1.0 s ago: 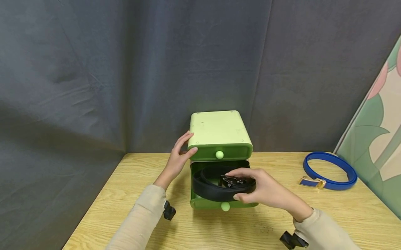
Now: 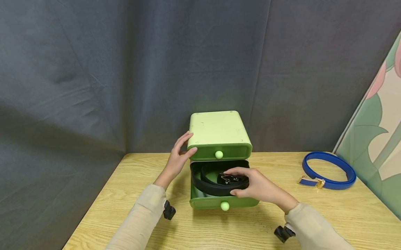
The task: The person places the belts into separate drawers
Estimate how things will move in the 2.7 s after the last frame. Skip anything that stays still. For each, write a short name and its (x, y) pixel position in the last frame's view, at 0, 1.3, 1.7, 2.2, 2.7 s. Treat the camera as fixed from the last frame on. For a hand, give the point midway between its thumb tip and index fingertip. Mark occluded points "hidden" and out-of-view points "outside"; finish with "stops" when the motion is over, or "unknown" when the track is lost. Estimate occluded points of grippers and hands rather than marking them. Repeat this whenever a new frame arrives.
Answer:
right hand: (231, 182) (231, 188) (231, 187) (241, 178) (255, 181)

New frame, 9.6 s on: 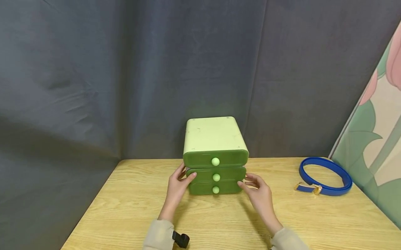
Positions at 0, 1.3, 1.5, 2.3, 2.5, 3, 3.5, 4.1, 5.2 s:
green drawer with knob: (216, 188) (216, 188) (216, 188) (216, 188) (216, 188) (216, 191) (216, 196) (217, 201) (218, 205)
right hand: (247, 178) (221, 191) (220, 190) (219, 189) (219, 190) (219, 195) (219, 205) (220, 214) (223, 226)

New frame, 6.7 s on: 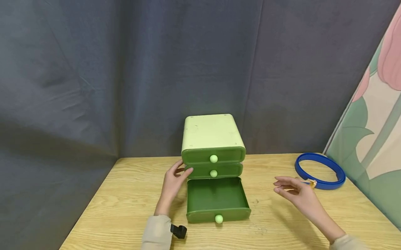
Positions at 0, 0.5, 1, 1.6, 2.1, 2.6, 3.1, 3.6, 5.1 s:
blue belt with gold buckle: (320, 172) (320, 172) (320, 172) (320, 172) (314, 169) (315, 171) (313, 173) (304, 175) (247, 195)
right hand: (279, 183) (302, 173) (311, 171) (306, 177) (304, 178) (305, 179) (306, 181) (299, 188) (256, 208)

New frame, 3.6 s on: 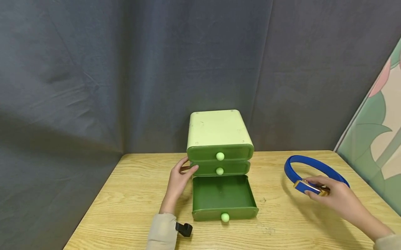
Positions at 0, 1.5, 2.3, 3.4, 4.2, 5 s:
blue belt with gold buckle: (316, 176) (256, 196) (224, 196) (218, 192) stops
right hand: (309, 188) (264, 209) (231, 205) (223, 199) (228, 204) (233, 196)

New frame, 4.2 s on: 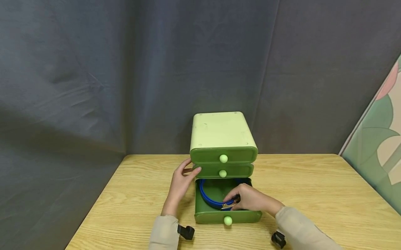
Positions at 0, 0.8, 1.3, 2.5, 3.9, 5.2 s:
green drawer with knob: (227, 207) (227, 207) (227, 207) (227, 206) (224, 195) (222, 186)
right hand: (231, 207) (236, 199) (253, 196) (262, 210) (254, 189) (249, 179)

